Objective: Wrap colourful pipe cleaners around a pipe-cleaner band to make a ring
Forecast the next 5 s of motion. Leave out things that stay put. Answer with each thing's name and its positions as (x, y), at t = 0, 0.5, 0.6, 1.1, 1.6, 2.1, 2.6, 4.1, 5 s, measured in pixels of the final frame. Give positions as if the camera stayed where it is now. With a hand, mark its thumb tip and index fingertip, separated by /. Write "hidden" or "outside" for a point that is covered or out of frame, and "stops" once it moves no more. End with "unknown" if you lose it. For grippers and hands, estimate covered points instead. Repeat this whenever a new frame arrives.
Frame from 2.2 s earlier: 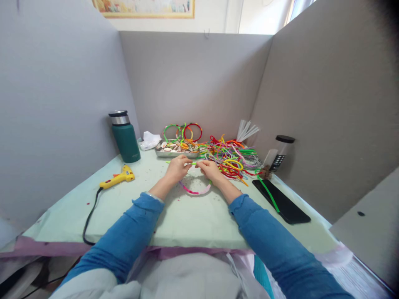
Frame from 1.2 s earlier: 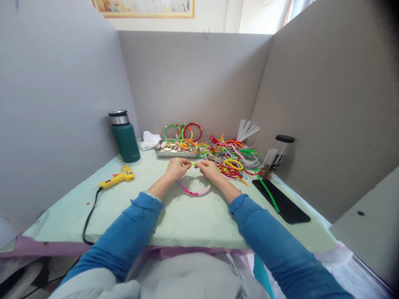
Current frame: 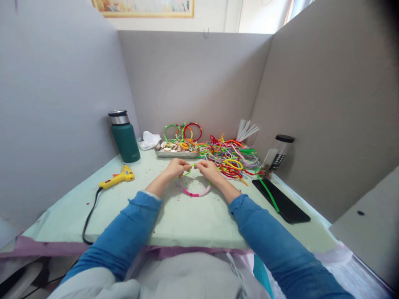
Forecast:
lime green pipe cleaner: (188, 173) (181, 180) (181, 180) (181, 180) (182, 179) (184, 174) (181, 177) (171, 160) (177, 156)
left hand: (192, 167)/(190, 171) (194, 166)/(190, 171) (194, 166)/(190, 171) (191, 169)/(192, 171) (190, 169)/(191, 168) (191, 165)/(192, 168) (194, 165)/(191, 171) (189, 165)/(190, 169) (191, 156)/(189, 164)

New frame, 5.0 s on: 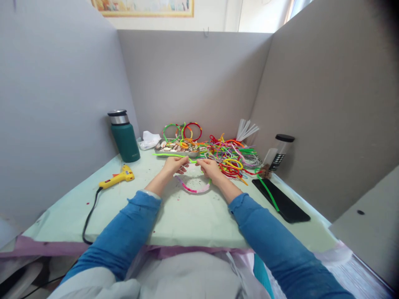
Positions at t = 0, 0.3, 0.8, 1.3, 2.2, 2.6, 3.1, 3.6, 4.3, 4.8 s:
pink, purple and green pipe-cleaner ring: (195, 192) (194, 191) (194, 192) (194, 193) (194, 195) (194, 195) (195, 196) (195, 198) (196, 198) (196, 201)
lime green pipe cleaner: (176, 155) (177, 155) (177, 155) (191, 163) (175, 188) (176, 188) (177, 188) (177, 187) (179, 188) (180, 188)
left hand: (191, 156)/(189, 163) (193, 162)/(192, 160) (190, 164)/(193, 161) (190, 164)/(190, 165) (190, 166)/(190, 169) (193, 167)/(189, 171) (194, 166)/(190, 171) (195, 168)/(190, 172) (196, 171)/(191, 175) (196, 172)/(192, 176)
right hand: (197, 160)/(197, 166) (198, 159)/(197, 165) (196, 161)/(196, 166) (195, 162)/(194, 167) (195, 163)/(194, 168) (195, 163)/(194, 169) (194, 163)/(194, 169) (192, 166)/(193, 171) (192, 168)/(194, 174) (193, 169)/(194, 176)

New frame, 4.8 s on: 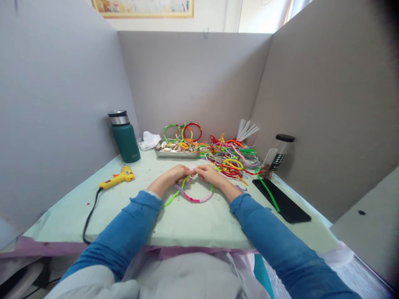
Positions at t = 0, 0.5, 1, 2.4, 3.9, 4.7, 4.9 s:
lime green pipe cleaner: (181, 189) (181, 188) (181, 188) (182, 185) (182, 170) (177, 164) (177, 161)
left hand: (197, 173)/(192, 177) (196, 171)/(190, 177) (193, 174)/(191, 178) (191, 170)/(193, 172) (194, 161)/(191, 174) stops

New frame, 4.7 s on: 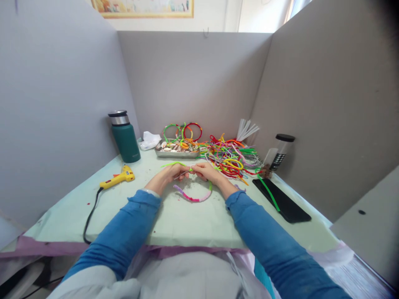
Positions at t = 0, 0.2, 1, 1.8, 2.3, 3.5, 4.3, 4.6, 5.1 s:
lime green pipe cleaner: (177, 164) (177, 161) (179, 157) (168, 160) (188, 173) (186, 175) (184, 177) (184, 176) (183, 170)
left hand: (195, 166)/(190, 175) (194, 164)/(192, 172) (190, 166)/(193, 163) (191, 167)/(191, 169) (193, 168)/(191, 171) stops

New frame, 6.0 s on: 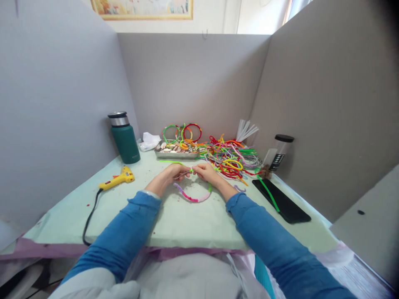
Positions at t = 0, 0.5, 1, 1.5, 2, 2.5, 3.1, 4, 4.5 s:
pink, purple and green pipe-cleaner ring: (195, 201) (194, 193) (194, 195) (194, 196) (194, 197) stops
lime green pipe cleaner: (177, 163) (184, 155) (178, 158) (192, 167) (192, 169) (187, 176) (181, 181) (184, 179) (183, 178)
left hand: (193, 167)/(190, 175) (194, 163)/(192, 162) (192, 167)/(193, 163) (192, 168)/(191, 170) (192, 168)/(191, 171) (193, 169)/(191, 174) (196, 169)/(191, 173) (189, 171)/(192, 169) (194, 170)/(190, 175)
right hand: (192, 167)/(195, 174) (198, 161)/(199, 167) (195, 163)/(197, 170) (194, 164)/(196, 171) stops

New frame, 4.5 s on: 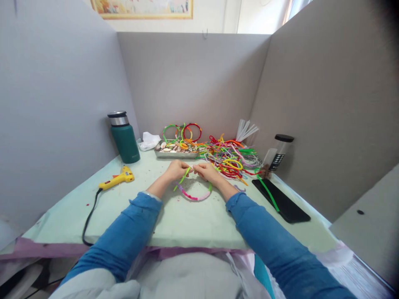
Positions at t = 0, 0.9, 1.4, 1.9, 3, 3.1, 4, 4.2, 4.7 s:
lime green pipe cleaner: (183, 178) (183, 171) (178, 164) (178, 161) (191, 167) (191, 167) (192, 168) (191, 170) (184, 178)
left hand: (194, 170)/(190, 175) (194, 167)/(193, 174) (197, 168)/(192, 174) (192, 164)/(190, 172) (191, 167)/(192, 166) (191, 167)/(192, 167) (191, 168)/(192, 169) (191, 168)/(191, 171) (194, 170)/(191, 174)

